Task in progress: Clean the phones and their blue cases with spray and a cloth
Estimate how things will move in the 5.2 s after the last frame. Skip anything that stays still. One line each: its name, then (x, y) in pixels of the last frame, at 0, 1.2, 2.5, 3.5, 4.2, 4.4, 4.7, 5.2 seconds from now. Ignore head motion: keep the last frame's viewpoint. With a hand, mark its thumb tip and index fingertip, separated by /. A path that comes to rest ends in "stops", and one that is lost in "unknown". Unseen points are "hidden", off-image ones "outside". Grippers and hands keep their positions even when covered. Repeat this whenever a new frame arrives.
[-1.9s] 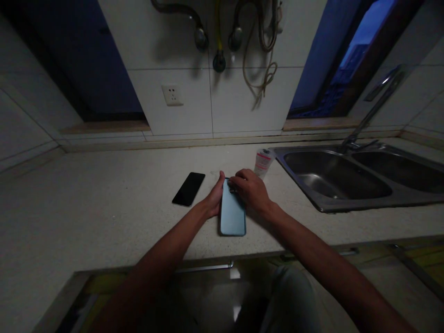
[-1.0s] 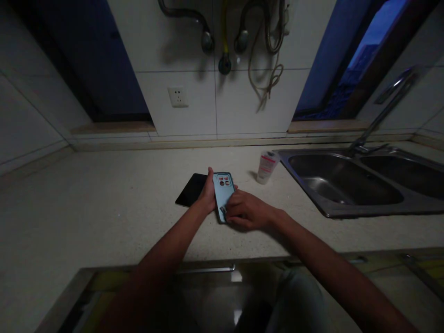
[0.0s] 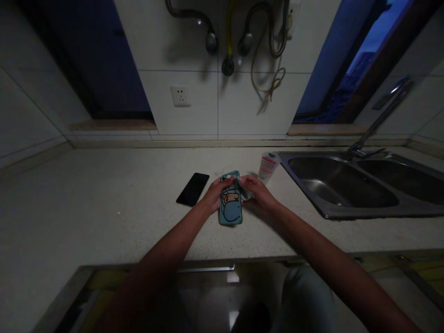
blue cartoon phone case: (230, 199) (239, 209) (236, 204) (241, 213) (232, 205) (231, 203) (233, 202) (228, 199)
small white cleaning cloth: (246, 189) (237, 178) (236, 180) (229, 181) (226, 190) (237, 183) (239, 181) (233, 192)
left hand: (235, 179)/(234, 178) (225, 173)/(245, 184) (219, 171)/(242, 176) (224, 175)/(247, 181) (221, 172)/(240, 179) (218, 171)/(238, 177) (219, 171)/(240, 178) (214, 170)/(234, 177)
right hand: (238, 180)/(239, 183) (240, 181)/(236, 175) (236, 187)/(233, 186) (235, 191)/(225, 187) (235, 196)/(228, 193) (241, 189)/(236, 187) (248, 178)/(244, 176) (234, 194)/(231, 195)

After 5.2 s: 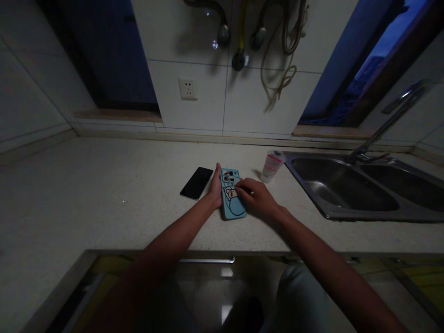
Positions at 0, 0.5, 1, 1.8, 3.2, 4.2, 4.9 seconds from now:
blue cartoon phone case: (232, 194) (231, 189) (228, 189) (238, 194) (239, 202) (234, 196) (243, 183)
small white cleaning cloth: (237, 188) (222, 212) (237, 208) (247, 183) (228, 189) (252, 184) hidden
left hand: (219, 165)/(239, 172) (217, 165)/(237, 172) (212, 166)/(232, 171) (221, 166)/(243, 171) (218, 166)/(237, 174) (221, 166)/(235, 167) (214, 160)/(222, 164)
right hand: (238, 190)/(235, 190) (227, 219)/(221, 218) (240, 215)/(239, 220) (245, 180)/(247, 182) (238, 198)/(228, 198) (253, 183)/(251, 185) (247, 178)/(252, 189)

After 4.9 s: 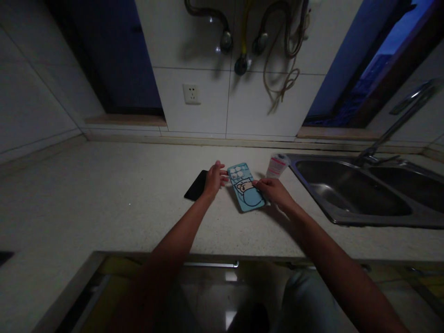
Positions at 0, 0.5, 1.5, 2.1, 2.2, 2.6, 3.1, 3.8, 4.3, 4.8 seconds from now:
white smartphone with black screen: (198, 185) (202, 182) (213, 180) (222, 184) (222, 184) (222, 183) (218, 180) (213, 177) (218, 180) (224, 186)
small white cleaning cloth: hidden hidden (246, 190) (248, 175) (243, 172) (227, 158) (213, 170) (225, 179) (227, 166) (219, 165)
left hand: (217, 163)/(225, 167) (214, 183)/(200, 177) (213, 167)/(219, 171) (208, 164)/(229, 173) (209, 164)/(230, 172) (209, 164)/(231, 170) (201, 164)/(223, 168) (199, 164)/(214, 165) (207, 163)/(223, 167) (215, 165)/(232, 170)
right hand: (250, 181)/(255, 191) (255, 187)/(258, 196) (247, 186)/(247, 193) (242, 161)/(245, 168) (237, 157)/(240, 162) (228, 154)/(231, 148) (209, 191)/(201, 177) (228, 178)/(220, 182) (227, 161)/(223, 159) (224, 163)/(217, 162)

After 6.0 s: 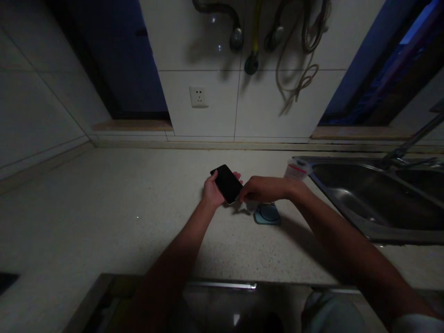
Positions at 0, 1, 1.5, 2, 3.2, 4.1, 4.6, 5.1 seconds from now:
white smartphone with black screen: (227, 184) (230, 193) (236, 204) (232, 197) (236, 203) stops
small white cleaning cloth: (247, 203) (246, 170) (230, 184) (243, 192) (244, 221) (231, 191) (255, 205) (275, 196)
left hand: (216, 170)/(229, 169) (229, 174)/(240, 173) (223, 170)/(240, 177) (221, 169)/(242, 175) (217, 169)/(246, 174) stops
right hand: (246, 199)/(240, 208) (240, 168)/(239, 169) (228, 183)/(226, 183) (241, 192)/(240, 195) (243, 213)/(241, 217) (231, 192)/(227, 194) (255, 201)/(253, 205) (266, 184)/(264, 182)

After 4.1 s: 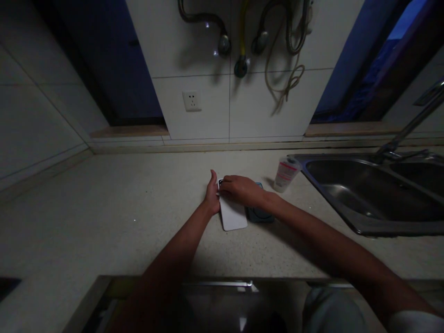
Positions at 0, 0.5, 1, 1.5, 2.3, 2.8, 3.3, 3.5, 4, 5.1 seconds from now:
blue cartoon phone case: (259, 208) (259, 208) (259, 208) (259, 208) (261, 208) (249, 195) (250, 197) (248, 200) (248, 205) (242, 206)
white smartphone with black screen: (232, 205) (232, 202) (231, 203) (228, 201) (227, 201) (224, 197) (226, 197) (227, 197) (229, 197) (237, 199)
small white cleaning cloth: (221, 191) (243, 203) (264, 194) (278, 203) (287, 205) (293, 206) stops
left hand: (214, 171)/(237, 175) (213, 171)/(239, 174) (213, 170)/(239, 176) (219, 172)/(235, 170) (220, 173)/(234, 169) (213, 166)/(223, 170) (220, 166)/(222, 176) (224, 169)/(221, 174) (231, 179)/(223, 175) (227, 172)/(232, 179)
right hand: (224, 192)/(222, 194) (248, 200)/(246, 204) (258, 183)/(257, 181) (263, 187)/(262, 186) (263, 196)/(268, 195) (240, 204)/(251, 194) (246, 190)/(239, 195) (244, 192)/(234, 195) (237, 190)/(231, 192) (233, 202)/(233, 194)

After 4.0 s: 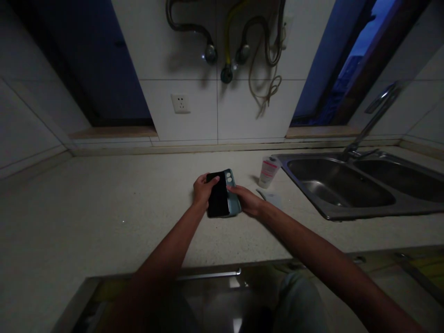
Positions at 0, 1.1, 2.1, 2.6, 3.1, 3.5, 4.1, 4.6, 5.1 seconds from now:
blue cartoon phone case: (232, 194) (227, 197) (226, 188) (230, 187) (223, 184) (229, 185) (227, 189) (220, 196) (221, 201)
white smartphone with black screen: (218, 194) (225, 195) (225, 188) (227, 188) (219, 185) (225, 186) (221, 191) (216, 197) (218, 201)
left hand: (220, 177)/(212, 174) (216, 171)/(221, 177) (211, 172)/(214, 173) (212, 175)/(218, 175) (205, 180)/(202, 177) (209, 173)/(212, 171) (226, 177)/(214, 173) (226, 187)/(209, 174) (228, 192)/(216, 181)
right hand: (225, 187)/(220, 189) (222, 198)/(222, 191) (224, 214)/(230, 186) (226, 209)/(230, 192) (227, 205)/(230, 192) (228, 205)/(232, 197) (225, 203)/(227, 200) (218, 210)/(223, 211) (235, 194)/(235, 199)

